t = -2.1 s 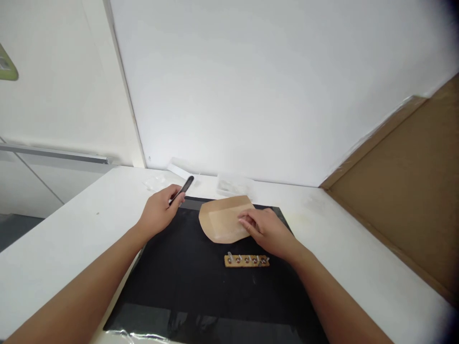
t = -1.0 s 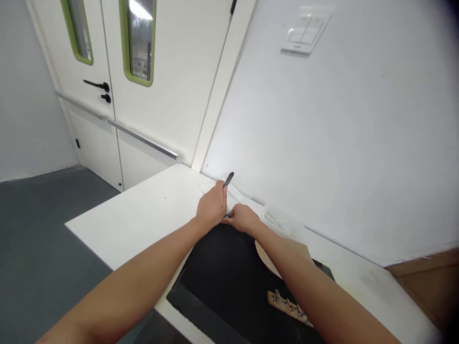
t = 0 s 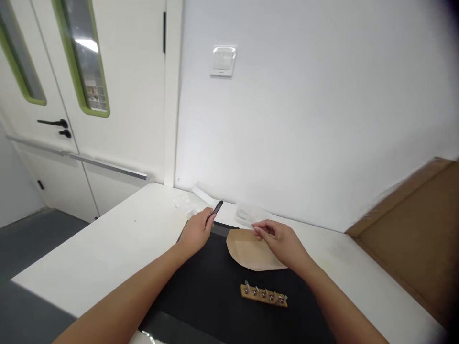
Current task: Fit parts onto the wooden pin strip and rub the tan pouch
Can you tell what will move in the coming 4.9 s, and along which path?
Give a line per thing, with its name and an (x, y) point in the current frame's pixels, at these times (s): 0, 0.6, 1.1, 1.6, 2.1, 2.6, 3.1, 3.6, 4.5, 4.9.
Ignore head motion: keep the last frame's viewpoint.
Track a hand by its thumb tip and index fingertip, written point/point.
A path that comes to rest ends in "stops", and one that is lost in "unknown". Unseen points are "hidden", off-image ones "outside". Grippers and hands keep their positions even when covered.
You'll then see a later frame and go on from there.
black nail file: (214, 212) (259, 238) (256, 236) (255, 238) (253, 234) (256, 233) stops
clear artificial nail tip: (252, 226) (268, 239) (261, 236) (259, 238) (254, 237) (258, 233) (259, 233) (255, 234) (260, 233) (257, 237)
left hand: (214, 214)/(215, 222) (250, 242)/(249, 244) (250, 246)/(254, 248) (248, 248)/(251, 242) (247, 244)/(247, 246) (249, 243)/(245, 257) (250, 243)/(246, 258) (249, 242)/(245, 256) (243, 245)/(248, 238) (238, 245)/(247, 236)
right hand: (256, 227)/(252, 229) (271, 240)/(268, 244) (263, 238)/(262, 241) (262, 238)/(263, 241) (260, 241)/(259, 245) (261, 237)/(261, 242) (263, 238)/(260, 242) (262, 240)/(259, 245) (261, 237)/(261, 245) (259, 237)/(260, 246)

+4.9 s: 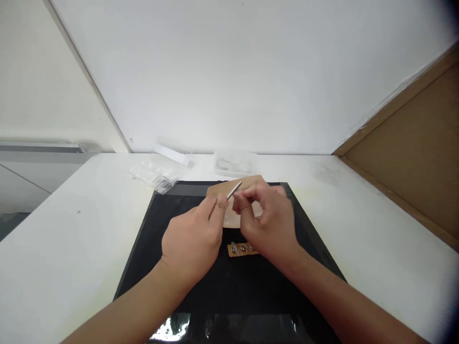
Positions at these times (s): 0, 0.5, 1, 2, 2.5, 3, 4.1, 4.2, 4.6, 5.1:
black nail file: (233, 192) (231, 191) (229, 192) (196, 189) (167, 217) stops
clear artificial nail tip: (235, 195) (236, 189) (232, 194) (238, 205) (233, 210) (237, 214) (235, 221) (235, 220) (238, 226) (248, 244)
left hand: (211, 211)/(222, 196) (211, 212)/(222, 196) (210, 212)/(220, 196) (192, 195)/(189, 192) (227, 208)/(236, 210) (238, 220)/(240, 209) (240, 224)/(232, 217) (240, 223)/(229, 217) (239, 221)/(229, 223) (221, 216)/(232, 212)
right hand: (237, 194)/(240, 205) (236, 193)/(239, 204) (234, 194)/(237, 204) (244, 198)/(244, 201) (242, 210)/(247, 218) (252, 212)/(246, 219) (235, 224)/(239, 215) (234, 226)/(238, 217) (237, 231)/(242, 223) (246, 266)/(252, 242)

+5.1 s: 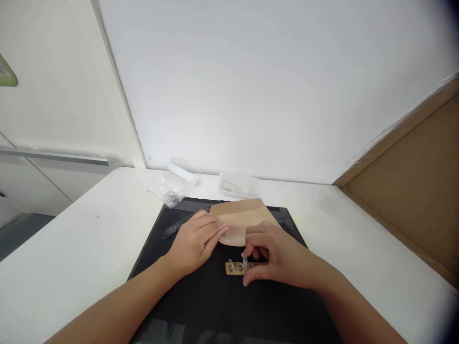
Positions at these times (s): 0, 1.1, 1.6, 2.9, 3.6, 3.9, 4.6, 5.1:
left hand: (223, 231)/(232, 229) (223, 233)/(237, 220) (223, 234)/(236, 223) (210, 225)/(229, 205) (213, 223)/(219, 199) (212, 219)/(216, 200) (204, 217)/(206, 191) (203, 215)/(202, 191)
right hand: (242, 282)/(250, 260) (241, 281)/(244, 264) (242, 284)/(244, 264) (262, 222)/(249, 225) (270, 210)/(255, 207) (265, 208)/(260, 208) (236, 188)/(237, 185) (238, 191)/(241, 190)

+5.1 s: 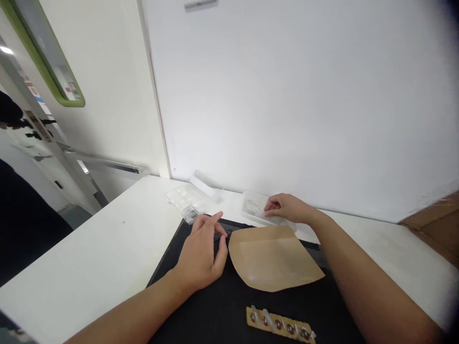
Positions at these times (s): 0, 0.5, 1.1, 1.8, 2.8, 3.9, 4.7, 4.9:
clear artificial nail tip: hidden hidden hidden (267, 203) (232, 232) (215, 223) (303, 235) (316, 241)
left hand: (223, 241)/(225, 214) (158, 190)/(125, 168) (191, 208)/(182, 190) (211, 224)/(218, 215) (227, 239)/(232, 233) (212, 221)/(219, 220) (222, 247)/(221, 242) (218, 244)/(218, 242)
right hand: (264, 215)/(267, 213) (266, 207)/(267, 206) (268, 204)/(270, 205) (265, 201)/(265, 201) (229, 229)/(229, 219) (220, 220)/(220, 226) (310, 242)/(305, 235) (321, 249)/(317, 243)

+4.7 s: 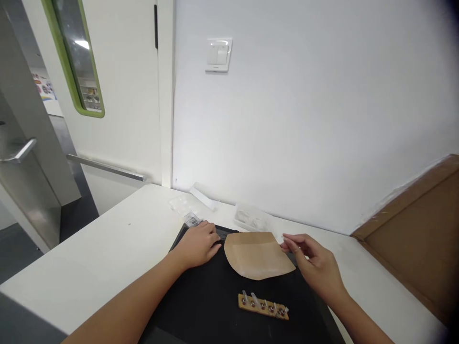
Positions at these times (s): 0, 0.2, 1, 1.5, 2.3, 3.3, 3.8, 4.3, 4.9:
black nail file: (222, 238) (222, 238) (219, 236) (218, 232) (215, 228) (241, 244) (251, 246) (262, 249) (260, 245)
clear artificial nail tip: (283, 237) (291, 241) (283, 245) (282, 247) (279, 251) (272, 252) (261, 262) (265, 249) (261, 244)
left hand: (221, 245)/(220, 243) (218, 244)/(217, 243) (214, 238)/(213, 238) (212, 233)/(209, 239) (210, 232)/(206, 236) (233, 251)/(232, 237) (239, 251)/(236, 255) (253, 256)/(252, 272) (250, 254)/(243, 274)
right hand: (287, 241)/(284, 238) (295, 246)/(293, 244) (288, 248)/(285, 249) (285, 249)/(284, 253) (280, 251)/(280, 257) (276, 254)/(275, 261) (266, 263)/(265, 268) (268, 252)/(267, 255) (262, 250)/(262, 257)

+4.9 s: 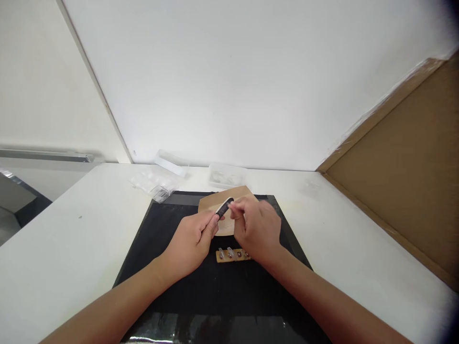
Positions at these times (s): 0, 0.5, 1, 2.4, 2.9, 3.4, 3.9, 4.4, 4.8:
black nail file: (224, 208) (223, 206) (222, 209) (224, 207) (224, 205) (222, 207) (221, 210) (217, 203) (189, 192)
clear artificial nail tip: (230, 204) (233, 201) (229, 204) (228, 209) (229, 205) (226, 208) (223, 214) (227, 210) (227, 211)
left hand: (218, 218)/(213, 239) (217, 221)/(220, 230) (217, 220)/(218, 236) (212, 227)/(221, 212) (210, 227)/(220, 212) (209, 228)/(220, 214) (208, 229)/(220, 216) (209, 218)/(215, 205) (185, 202)/(187, 193)

